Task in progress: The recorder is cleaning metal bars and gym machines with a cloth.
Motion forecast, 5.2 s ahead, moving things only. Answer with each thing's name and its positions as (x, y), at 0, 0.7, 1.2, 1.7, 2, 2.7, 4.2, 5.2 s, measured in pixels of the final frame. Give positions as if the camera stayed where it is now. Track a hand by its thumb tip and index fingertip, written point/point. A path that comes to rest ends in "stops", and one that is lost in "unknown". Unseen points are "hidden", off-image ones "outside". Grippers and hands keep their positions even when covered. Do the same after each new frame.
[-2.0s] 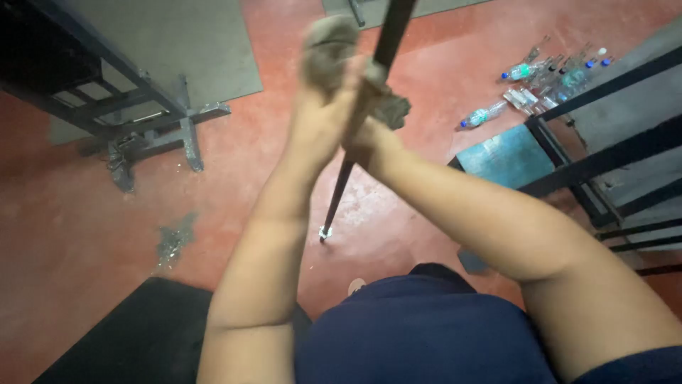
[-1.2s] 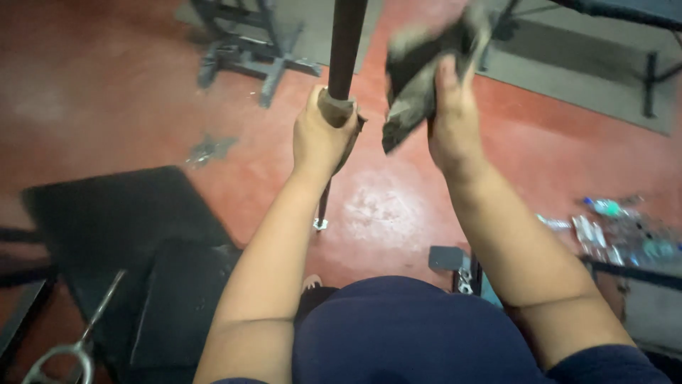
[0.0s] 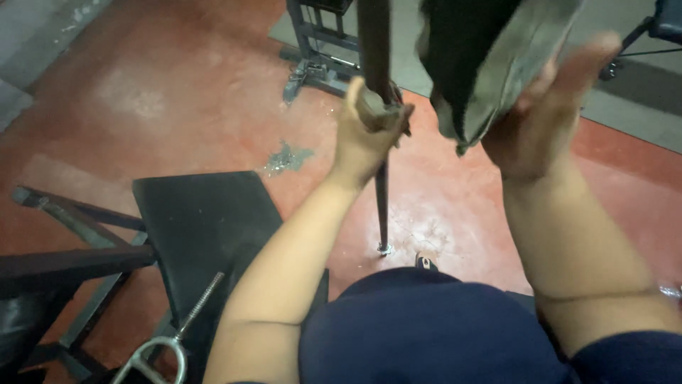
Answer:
dark metal barbell with silver collar: (379, 128) (412, 96) (402, 101) (409, 107) (428, 101) (422, 84) (416, 138) outside
olive cloth with brown sandpaper: (382, 109) (323, 91) (419, 73) (418, 141) (397, 189) (418, 40) (424, 100) outside
olive cloth with black sandpaper: (490, 59) (407, 68) (393, 150) (495, 9) (434, 4) (470, 99) (409, 172) (514, 330)
left hand: (412, 111)/(385, 91) (265, 73)/(312, 57) (438, 61)/(403, 33) (434, 133)/(421, 119) (400, 173)/(399, 162) (467, 35)/(440, 11) (455, 105)/(438, 90) outside
right hand: (561, 75)/(495, 46) (395, 83)/(417, 39) (385, 145)/(388, 111) (503, 52)/(486, 15) (426, 6)/outside (501, 81)/(468, 64) (395, 169)/(400, 150) (554, 358)/(556, 338)

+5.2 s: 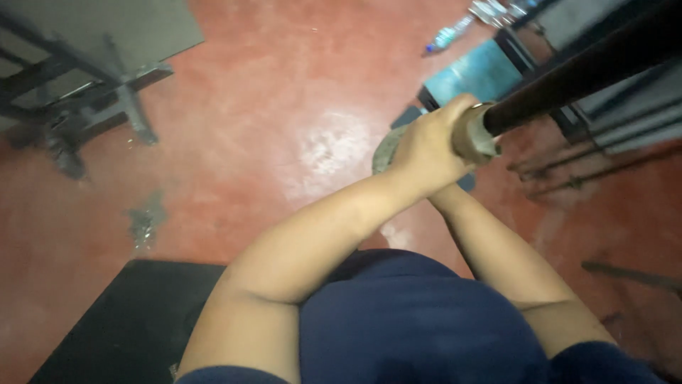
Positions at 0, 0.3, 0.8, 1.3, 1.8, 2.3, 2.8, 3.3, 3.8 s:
dark metal barbell with silver collar: (453, 144) (648, 212) outside outside outside outside outside outside outside
olive cloth with brown sandpaper: (475, 134) outside outside outside outside outside outside outside outside
olive cloth with black sandpaper: (388, 151) (535, 184) (670, 267) outside outside outside outside outside outside
left hand: (491, 152)/(481, 109) outside outside outside outside outside outside outside outside
right hand: (421, 141)/(411, 127) (557, 197)/(572, 171) outside outside outside outside outside outside outside

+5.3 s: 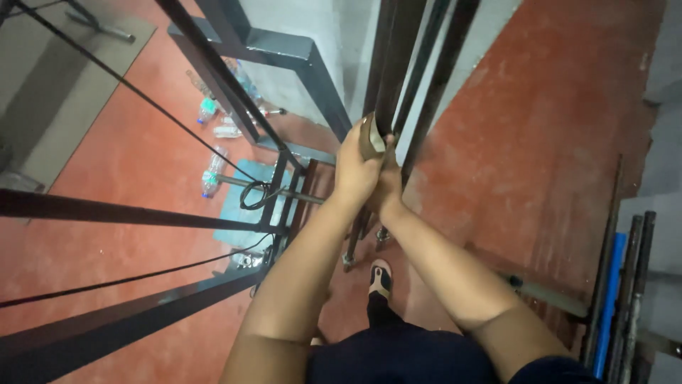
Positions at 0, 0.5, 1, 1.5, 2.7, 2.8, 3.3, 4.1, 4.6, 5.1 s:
dark metal barbell with silver collar: (375, 144) (382, 115) (388, 112) (366, 183) stops
dark rusty metal barbell: (602, 277) (602, 277) (602, 277) (602, 277) (602, 277) (602, 277) (602, 277) (602, 277) (602, 277) outside
olive cloth with brown sandpaper: (372, 139) (385, 92) (386, 93) (373, 112) (345, 171) (338, 187) (380, 295) outside outside outside
olive cloth with black sandpaper: hidden hidden hidden (409, 117) (405, 176) (395, 193) (420, 353) outside outside outside
left hand: (380, 144)/(374, 113) (382, 116)/(378, 72) (387, 110)/(377, 70) (388, 111)/(378, 96) (356, 176)/(352, 160) (352, 194)/(348, 171) (402, 313)/(402, 286) outside outside (522, 375)/(508, 373)
right hand: (389, 139)/(366, 133) (360, 132)/(381, 100) (391, 108)/(384, 95) (404, 137)/(412, 123) (403, 187)/(408, 164) (404, 204)/(400, 180) outside/(441, 322) outside outside outside

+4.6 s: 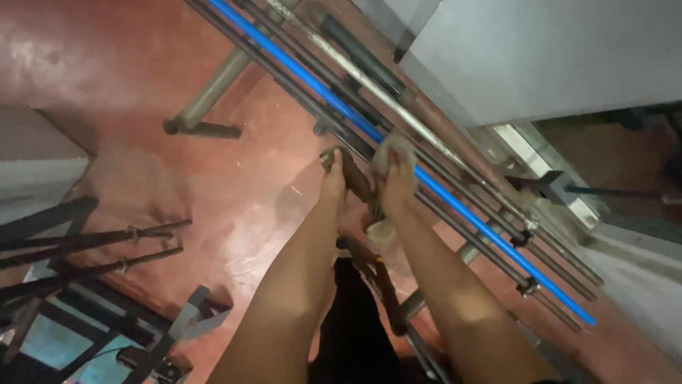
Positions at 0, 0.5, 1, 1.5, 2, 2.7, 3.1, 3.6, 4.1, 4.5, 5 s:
dark rusty metal barbell: (400, 179) (391, 170) (335, 223) (315, 247) (135, 337) outside outside outside outside outside outside
olive cloth with brown sandpaper: (350, 173) (332, 168) (311, 194) (262, 222) outside outside outside outside outside outside outside
olive cloth with black sandpaper: (390, 176) (377, 177) (352, 258) (346, 272) (223, 314) (121, 354) outside outside outside hidden hidden
left hand: (332, 151)/(345, 156) (312, 151)/(324, 154) (290, 175)/(300, 180) (245, 197)/(260, 205) outside outside outside outside outside outside outside
right hand: (385, 163)/(395, 149) (384, 156)/(387, 145) (354, 274)/(352, 264) (347, 283)/(342, 267) (221, 338)/(219, 309) (101, 371)/(106, 346) outside outside outside unknown

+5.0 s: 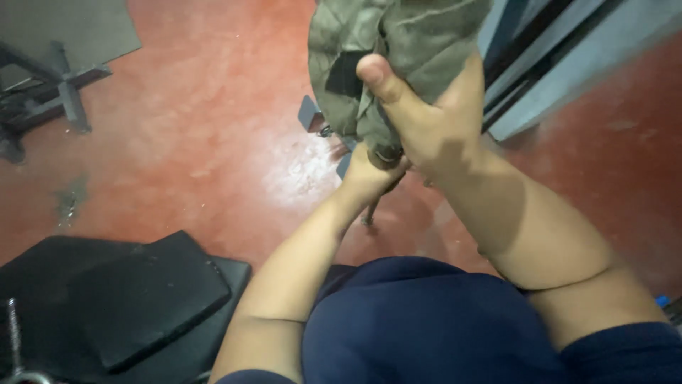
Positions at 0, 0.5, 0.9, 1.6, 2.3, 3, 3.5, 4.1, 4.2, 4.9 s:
dark rusty metal barbell: (387, 149) (241, 139) (223, 132) (251, 124) (265, 142) (259, 111) (233, 132) (207, 125) (204, 127) (209, 101)
olive cloth with brown sandpaper: (384, 158) (272, 145) (254, 141) (205, 146) (230, 85) (259, 107) (248, 145) (157, 65) (139, 65) (230, 97)
olive cloth with black sandpaper: (389, 59) (150, 66) (129, 43) (230, 101) (251, 76) (279, 44) (172, 64) (242, 145) (248, 142) (150, 43)
left hand: (410, 157)/(407, 148) (291, 134)/(292, 138) (279, 141)/(270, 128) (194, 136)/(206, 132) (258, 79)/(226, 64) (277, 101)/(263, 89) (261, 142)/(255, 130) (180, 68)/(131, 50) (168, 49)/(113, 27) (255, 85)/(235, 70)
right hand: (360, 62)/(376, 37) (123, 56)/(144, 41) (113, 69)/(127, 20) (228, 125)/(234, 91) (275, 177)/(275, 163) (275, 32)/(279, 41) (170, 98)/(173, 44) (232, 158)/(232, 133) (247, 165)/(239, 136) (157, 21)/outside

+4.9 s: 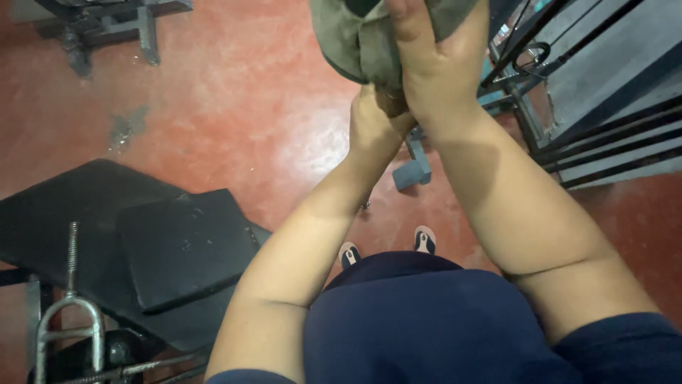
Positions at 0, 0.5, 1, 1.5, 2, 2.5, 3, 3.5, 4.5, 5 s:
dark rusty metal barbell: (384, 107) (391, 110) (377, 119) (382, 124) (386, 126) (376, 135) (343, 113) (331, 128) (278, 109) (288, 119)
olive cloth with brown sandpaper: (389, 101) (396, 107) (377, 112) (381, 116) (385, 121) (365, 120) (349, 119) (335, 117) (240, 74) (265, 111)
olive cloth with black sandpaper: (373, 37) (391, 41) (371, 51) (383, 58) (389, 61) (373, 77) (409, 67) (366, 91) (304, 126) (306, 117)
left hand: (426, 98)/(405, 74) (426, 111)/(413, 94) (409, 111)/(403, 103) (417, 117)/(408, 97) (418, 118)/(409, 95) (396, 115)/(390, 93) (365, 114)/(354, 104) (351, 109)/(343, 107) (236, 53)/(239, 58) (251, 90)/(260, 97)
right hand: (401, 18)/outside (394, 18)/outside (357, 54)/(380, 35) (370, 61)/(395, 40) (374, 68)/(396, 42) (357, 95)/(369, 62) (399, 104)/(402, 94) (331, 164)/(332, 138) (294, 138)/(306, 129) (314, 129)/(321, 127)

